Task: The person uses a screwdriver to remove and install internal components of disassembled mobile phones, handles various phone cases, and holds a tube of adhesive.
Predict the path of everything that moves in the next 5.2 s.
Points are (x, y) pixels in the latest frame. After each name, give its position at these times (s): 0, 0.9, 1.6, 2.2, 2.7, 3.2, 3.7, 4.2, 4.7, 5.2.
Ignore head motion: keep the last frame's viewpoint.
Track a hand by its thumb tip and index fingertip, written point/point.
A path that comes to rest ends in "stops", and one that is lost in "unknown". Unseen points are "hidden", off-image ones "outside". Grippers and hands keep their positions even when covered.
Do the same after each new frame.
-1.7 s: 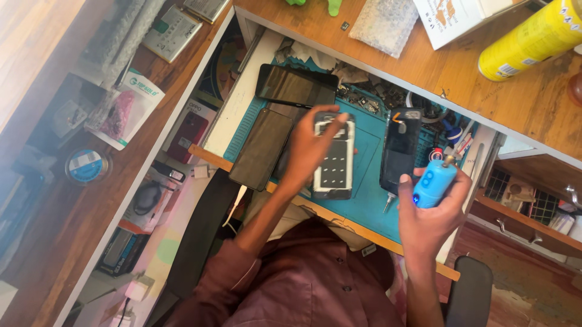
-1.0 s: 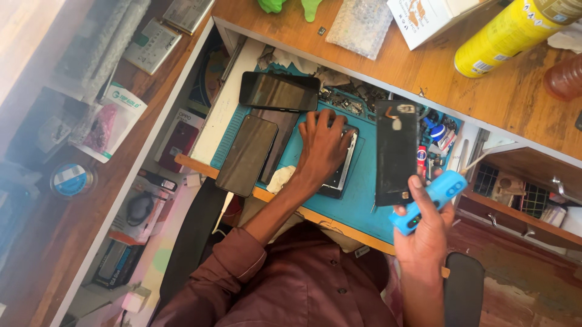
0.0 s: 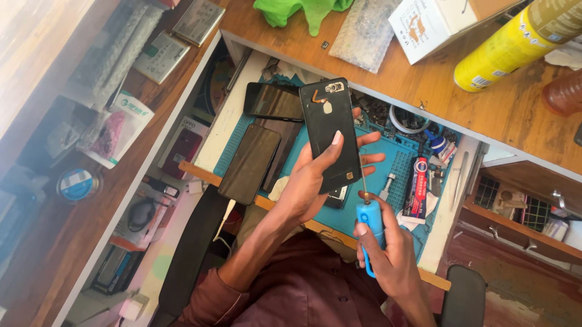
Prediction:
blue electric rotary tool: (370, 232) (331, 226) stops
black phone back cover: (331, 134) (342, 190) (334, 183) (337, 185) (332, 176) (336, 174) (338, 174) (336, 172) (339, 173) (334, 178)
blue gradient phone back panel: hidden hidden hidden hidden (465, 285) (511, 209) (508, 201) (499, 190) (499, 190) hidden
small wooden drawer with metal handle: (518, 229) (518, 229) (518, 229) (518, 229) (518, 229) (518, 229) (518, 229) (518, 229) (534, 222) (530, 203)
left hand: (338, 134)/(355, 112) (347, 194)/(362, 184) (338, 189)/(355, 182) (344, 189)/(358, 179) (338, 178)/(352, 170) (343, 176)/(357, 168) (346, 176)/(359, 168) (344, 173)/(357, 164) (347, 174)/(360, 166) (340, 179)/(357, 166)
right hand: (361, 223)/(362, 196) (415, 173)/(423, 163) (429, 163)/(444, 155) (572, 205)/(516, 190) (478, 252)/(446, 240) (518, 214)/(514, 207) (507, 222)/(509, 199) (514, 216)/(532, 210) (527, 225)/(581, 215) (528, 206)/(566, 203)

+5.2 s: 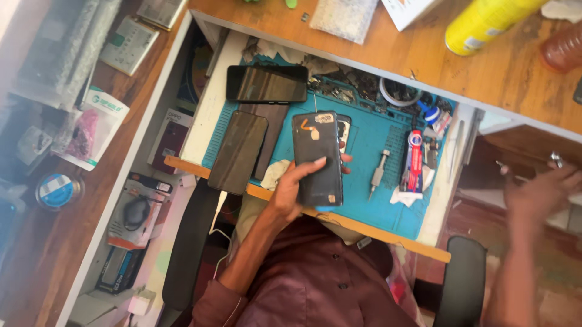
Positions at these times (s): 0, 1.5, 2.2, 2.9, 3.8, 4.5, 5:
blue electric rotary tool: (324, 208) (366, 223) (373, 233) (370, 224) (372, 213) (373, 213) (366, 202)
black phone back cover: (317, 158) (304, 122) (301, 120) (315, 130) (325, 135) (329, 144) (335, 153)
small wooden drawer with metal handle: (518, 168) (493, 166) stops
left hand: (322, 158)/(340, 144) (304, 118)/(341, 109) (299, 115)/(339, 108) (323, 128)/(354, 124) (332, 138)/(360, 134) (337, 151)/(360, 141) (343, 164)/(360, 150)
right hand: (518, 171)/(555, 165) (356, 215)/(349, 208) (362, 226)/(358, 218) (357, 214)/(353, 202) (361, 206)/(359, 197) (359, 205)/(362, 194) (352, 193)/(355, 191)

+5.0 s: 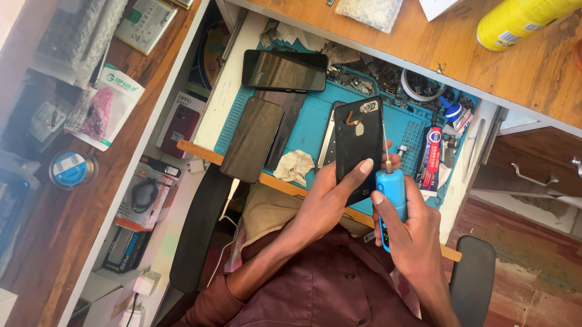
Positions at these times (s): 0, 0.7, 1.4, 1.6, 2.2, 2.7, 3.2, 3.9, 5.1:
blue electric rotary tool: (391, 202) (405, 193) (395, 216) (395, 216) (393, 212) (426, 200) (390, 178) (367, 238) (366, 228)
black phone back cover: (359, 150) (371, 167) (347, 173) (349, 175) (350, 180) (335, 189) (323, 148) (297, 128) (304, 138)
left hand: (369, 161)/(385, 148) (367, 165)/(390, 145) (355, 140)/(376, 118) (360, 142)/(382, 126) (361, 150)/(380, 133) (352, 162)/(364, 113) (348, 189)/(349, 140) (302, 112)/(333, 92) (312, 123)/(339, 105)
right hand: (375, 192)/(376, 190) (382, 190)/(397, 171) (383, 220)/(389, 190) (383, 219)/(387, 192) (378, 208)/(384, 186) (409, 196)/(414, 168) (375, 166)/(381, 142) (356, 230)/(350, 192) (359, 213)/(354, 183)

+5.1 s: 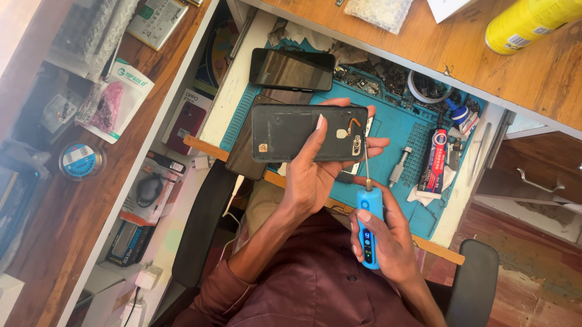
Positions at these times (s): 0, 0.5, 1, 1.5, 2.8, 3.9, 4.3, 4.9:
blue electric rotary tool: (369, 225) (369, 221) (372, 219) (369, 218) (395, 199) (393, 192) (395, 192) (394, 202)
black phone back cover: (309, 134) (309, 135) (311, 136) (314, 143) (304, 128) (330, 142) (330, 145) (333, 138)
left hand: (317, 119)/(344, 101) (317, 121)/(344, 103) (320, 124)/(347, 107) (328, 131)/(350, 112) (327, 127)/(355, 133) (345, 154)/(360, 154) (346, 158)/(360, 153) (349, 137)/(365, 112)
right hand: (362, 210)/(358, 180) (360, 207)/(358, 176) (362, 205)/(361, 174) (360, 204)/(362, 173) (378, 207)/(382, 169) (375, 197)/(383, 157) (376, 197)/(384, 155) (376, 207)/(385, 160)

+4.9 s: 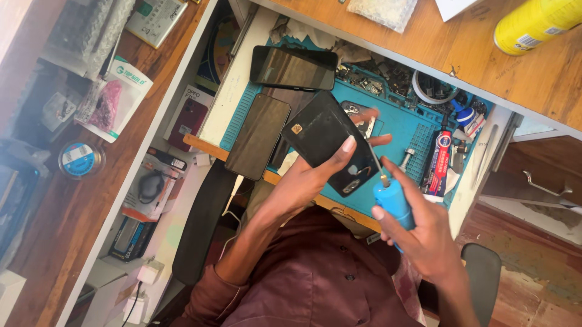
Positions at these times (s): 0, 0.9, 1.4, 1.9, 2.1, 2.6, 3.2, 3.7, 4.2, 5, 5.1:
blue electric rotary tool: (394, 205) (391, 194) (393, 189) (434, 202) (440, 203) (396, 210) (364, 215) (364, 216) (444, 225) outside outside
black phone back cover: (331, 144) (342, 157) (349, 167) (353, 181) (374, 161) (386, 153) stops
left hand: (348, 140)/(366, 114) (336, 138)/(378, 136) (345, 150)/(382, 137) (368, 157)/(355, 123) (389, 147)/(377, 101) (391, 144)/(410, 131) (364, 135)/(379, 131) (337, 139)/(355, 135) (341, 105)/(362, 107) (448, 189)/(461, 187) (473, 205)/(483, 202)
right hand: (375, 210)/(385, 162) (374, 199)/(383, 160) (375, 193)/(388, 158) (434, 186)/(437, 148) (451, 182)/(444, 152) (416, 176)/(392, 167) (364, 182)/(367, 161) (358, 193)/(349, 181) (475, 192)/(437, 191) outside outside

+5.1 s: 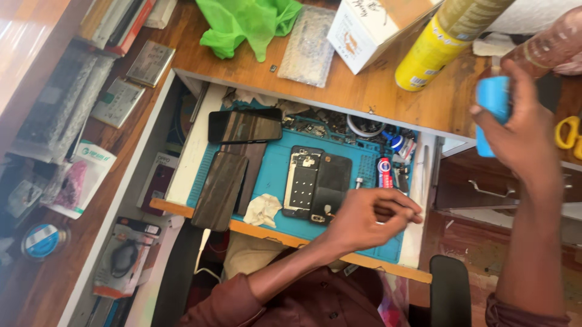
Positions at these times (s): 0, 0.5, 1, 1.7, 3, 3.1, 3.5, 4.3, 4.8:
blue electric rotary tool: (492, 114) (475, 85) (462, 74) (455, 80) stops
black phone back cover: (331, 187) (331, 187) (331, 187) (331, 187) (309, 166) (304, 174) (304, 174) (295, 200) (299, 211)
red and blue adhesive tube: (385, 176) (385, 176) (385, 176) (385, 176) (455, 189) (476, 189) (437, 176) (382, 186) (352, 224)
small black adhesive cap: hidden hidden hidden hidden (323, 188) (339, 194) (335, 191) hidden hidden
left hand: (405, 217)/(415, 213) (474, 227)/(498, 228) (458, 253)/(467, 247) (325, 217)/(307, 199) (328, 192)/(327, 182) (340, 196)/(341, 182) (303, 203)/(272, 179) (282, 169)/(275, 157) (220, 161)/(315, 149)
right hand: (472, 108)/(508, 65) (463, 94)/(478, 76) (450, 77)/(487, 42) (372, 183)/(392, 161) (475, 203)/(472, 186) (517, 196)/(498, 189) (455, 185)/(445, 179) (447, 192)/(393, 160) (404, 239)/(354, 197)

